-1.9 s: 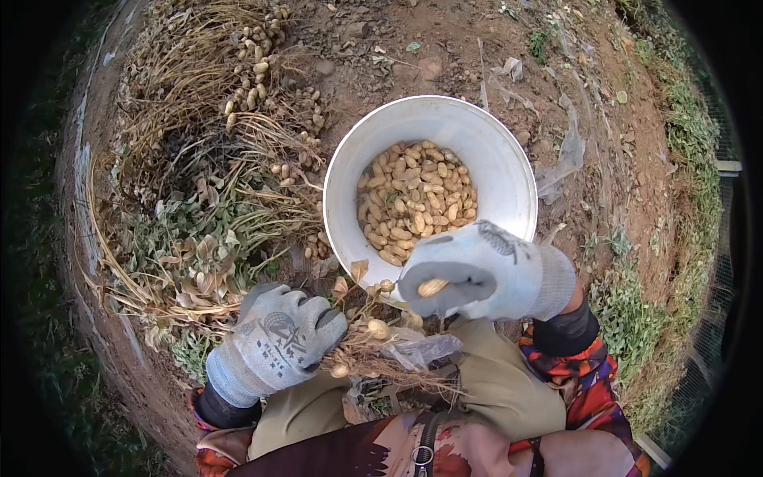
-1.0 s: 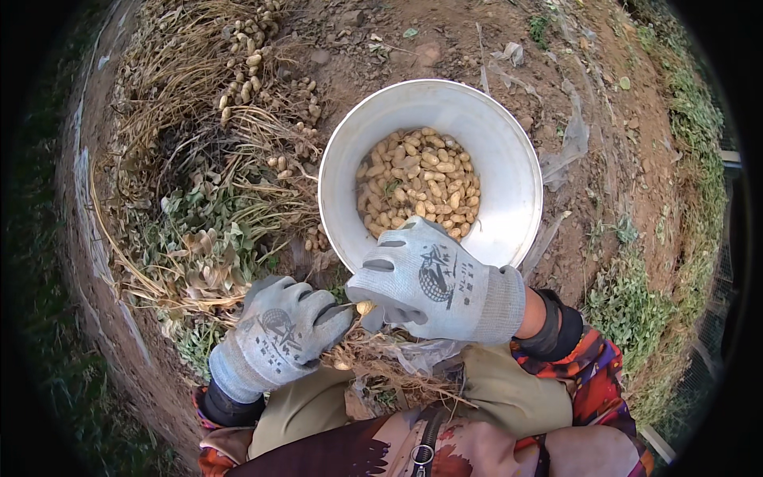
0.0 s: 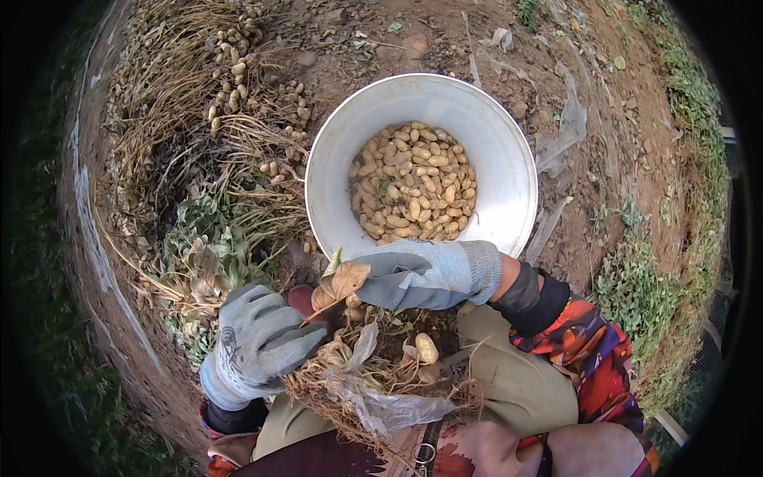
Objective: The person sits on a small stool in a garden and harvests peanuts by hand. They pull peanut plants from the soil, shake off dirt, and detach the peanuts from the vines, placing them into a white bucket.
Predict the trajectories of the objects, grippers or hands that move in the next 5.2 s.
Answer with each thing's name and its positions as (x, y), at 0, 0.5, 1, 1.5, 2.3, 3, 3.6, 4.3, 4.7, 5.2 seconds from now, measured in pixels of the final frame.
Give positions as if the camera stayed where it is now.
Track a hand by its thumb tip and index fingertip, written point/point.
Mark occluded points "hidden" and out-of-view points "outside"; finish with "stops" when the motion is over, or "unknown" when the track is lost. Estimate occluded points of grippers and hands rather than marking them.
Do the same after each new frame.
peanut plant with plastic scrap on its roots: (286, 352) (286, 352) (263, 339) (270, 300) (278, 228) (241, 219) (284, 239) (221, 243) (177, 263) (139, 180)
left hand: (302, 356)/(324, 327) (290, 360)/(307, 329) (278, 373)/(273, 313) (286, 316)/(277, 271) (294, 243)/(286, 186) (250, 254)/(240, 193) (315, 271)/(305, 214) (230, 252)/(212, 205) (269, 274)/(269, 248) (223, 284)/(188, 275)
right hand: (391, 274)/(343, 284) (351, 334)/(316, 310) (490, 223)/(451, 193) (416, 293)/(375, 254) (382, 297)/(344, 253) (411, 273)/(397, 250) (337, 284)/(321, 270) (408, 246)/(409, 192) (310, 333)/(277, 230) (295, 212)/(294, 221)

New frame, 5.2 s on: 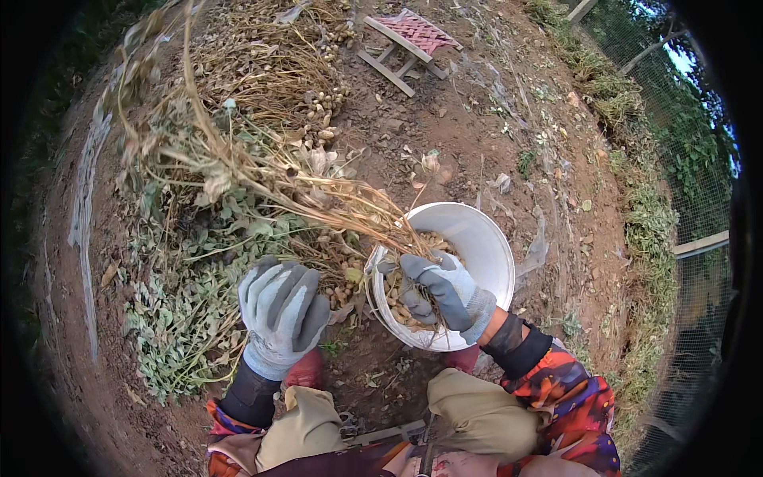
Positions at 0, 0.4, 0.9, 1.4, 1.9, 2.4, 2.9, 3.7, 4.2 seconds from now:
peanut plant with plastic scrap on its roots: (268, 179) (379, 107) (628, 235) hidden hidden hidden hidden hidden hidden
peanut plant with dark withered leaves: (243, 193) (243, 193) (243, 193) (243, 193) (243, 193) (243, 193) (256, 215) (259, 238) (244, 239)
left hand: (318, 296)/(313, 276) (324, 290)/(322, 263) (286, 277)/(283, 264) (290, 217)/(291, 195) (294, 176)/(285, 175) (294, 182)/(291, 168) (304, 222)/(321, 204) (313, 231)/(315, 220) (299, 240)/(303, 229)
right hand: (409, 263)/(388, 270) (479, 234)/(434, 251) (605, 320)/(608, 325) (583, 323)/(587, 300) (463, 376)/(459, 345) (467, 378)/(460, 342) (455, 383)/(451, 350) (453, 401)/(445, 363) (452, 396)/(440, 362)

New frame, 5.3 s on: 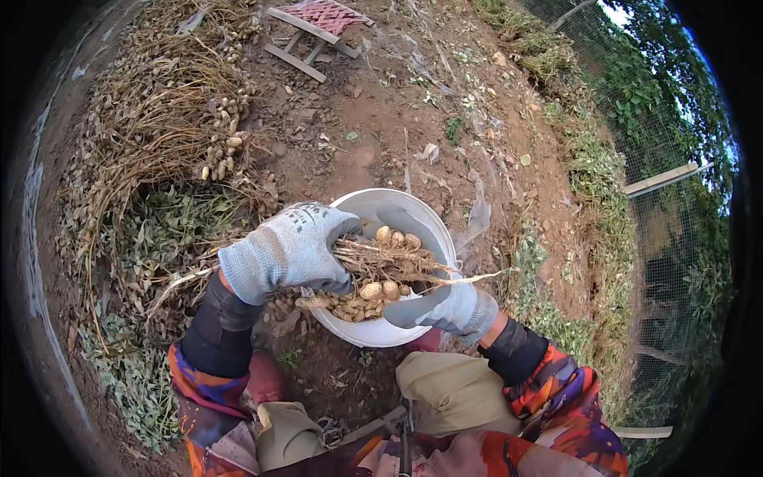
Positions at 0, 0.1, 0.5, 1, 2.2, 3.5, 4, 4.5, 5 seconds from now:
peanut plant with dark withered leaves: (268, 262) (273, 262) (278, 259) (272, 273) (270, 270) (266, 295) (264, 310) (265, 303) (259, 314)
left hand: (340, 283)/(355, 238) (345, 275)/(355, 235) (348, 277)/(350, 235) (349, 289)/(348, 253) (324, 282)/(334, 254) (322, 310)/(331, 283) (322, 325)/(333, 309) (315, 328)/(324, 291) (303, 318)/(310, 291)
right hand: (392, 316)/(388, 222) (385, 296)/(382, 227) (385, 293)/(370, 271) (369, 299)/(355, 270) (403, 284)/(388, 255) (403, 273)/(396, 245) (361, 322)/(356, 302) (398, 242)/(397, 247) (373, 299)/(360, 290)

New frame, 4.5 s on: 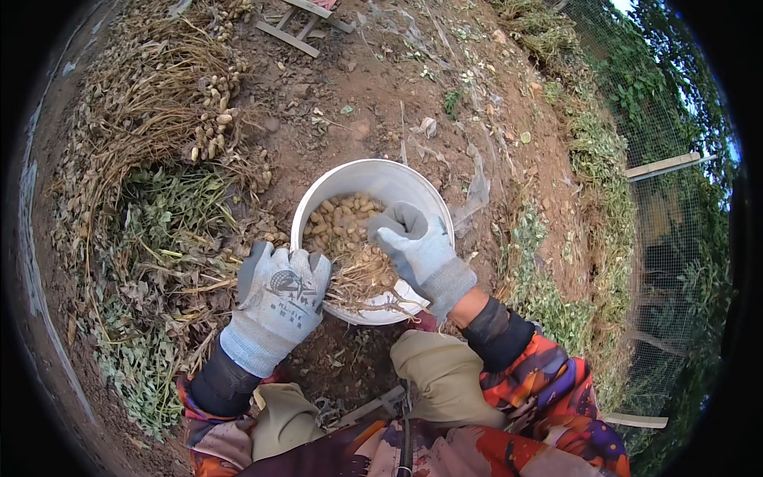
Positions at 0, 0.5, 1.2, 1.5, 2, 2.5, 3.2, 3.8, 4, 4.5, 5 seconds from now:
peanut plant with dark withered leaves: (256, 280) (250, 291) (256, 287) (252, 282) (250, 276) (257, 267) (232, 279) (202, 292) (190, 290) (196, 216) (328, 104)
left hand: (307, 305)/(315, 266) (293, 295)/(299, 266) (294, 287)/(302, 257) (296, 302)/(305, 253) (297, 292)/(312, 262) (315, 274)/(315, 252) (278, 275)/(282, 255) (304, 281)/(302, 248) (278, 273)/(258, 237) (250, 262)/(241, 240) (230, 265)/(208, 237)
right hand: (391, 213)/(391, 219) (366, 274)/(352, 265) (395, 258)/(375, 238) (378, 293)/(357, 267) (370, 297)/(360, 268) (352, 287)/(368, 229) (397, 247)/(387, 212) (320, 314)/(263, 263) (295, 273)/(237, 216) (295, 199)/(285, 189) (589, 149)/(575, 118)

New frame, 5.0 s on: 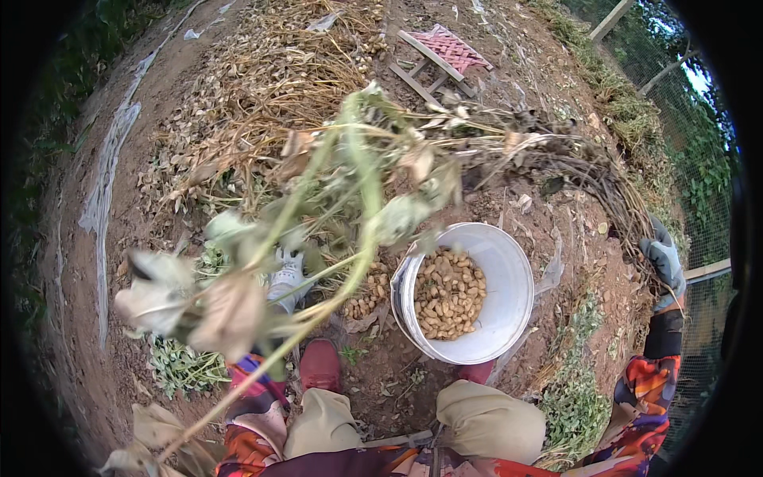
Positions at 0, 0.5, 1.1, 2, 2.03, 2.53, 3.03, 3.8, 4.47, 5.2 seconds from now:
leafy green peanut plant with many pods: (197, 352) (197, 352) (197, 352) (248, 301) (247, 302) (185, 297) (201, 244) (277, 266) (163, 306) hidden
left hand: (312, 277)/(298, 245) (297, 269)/(283, 241) (322, 293)/(350, 249) (285, 305)/(298, 271) (284, 306)/(296, 272) (201, 304)/(173, 271) (219, 251)/(185, 214) (288, 291)/(286, 250) (158, 314)/(118, 264) (128, 383)/(136, 328)
right hand: (643, 240)/(637, 211) (617, 389)/(613, 391) (589, 339)/(605, 304) (461, 366)/(449, 346) (460, 364)/(449, 344) (450, 358)/(443, 346) (446, 361)/(438, 351) (443, 367)/(437, 351) (462, 379)/(449, 352) (491, 365)/(481, 312)

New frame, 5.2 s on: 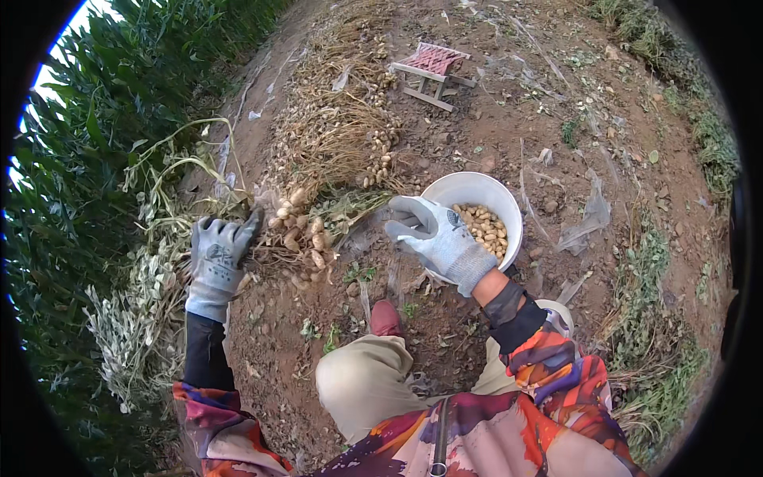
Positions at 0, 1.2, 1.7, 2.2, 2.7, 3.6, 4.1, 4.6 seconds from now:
leafy green peanut plant with many pods: (203, 250) (371, 189) (366, 185) (364, 180) (373, 179) (362, 190) (363, 191) (348, 197)
left hand: (242, 254)/(251, 222) (335, 196)/(361, 201) (359, 195)/(384, 185) (389, 194)/(407, 182) (390, 204)/(400, 199) (408, 209)/(400, 203) (404, 215)/(400, 219) (370, 220)/(379, 207)
right hand: (394, 232)/(398, 210) (450, 192)/(441, 187) (429, 198)/(424, 199) (437, 190)/(425, 192) (438, 179)/(432, 185) (441, 188)/(429, 193) (439, 186)/(427, 189) (419, 221)/(414, 215)

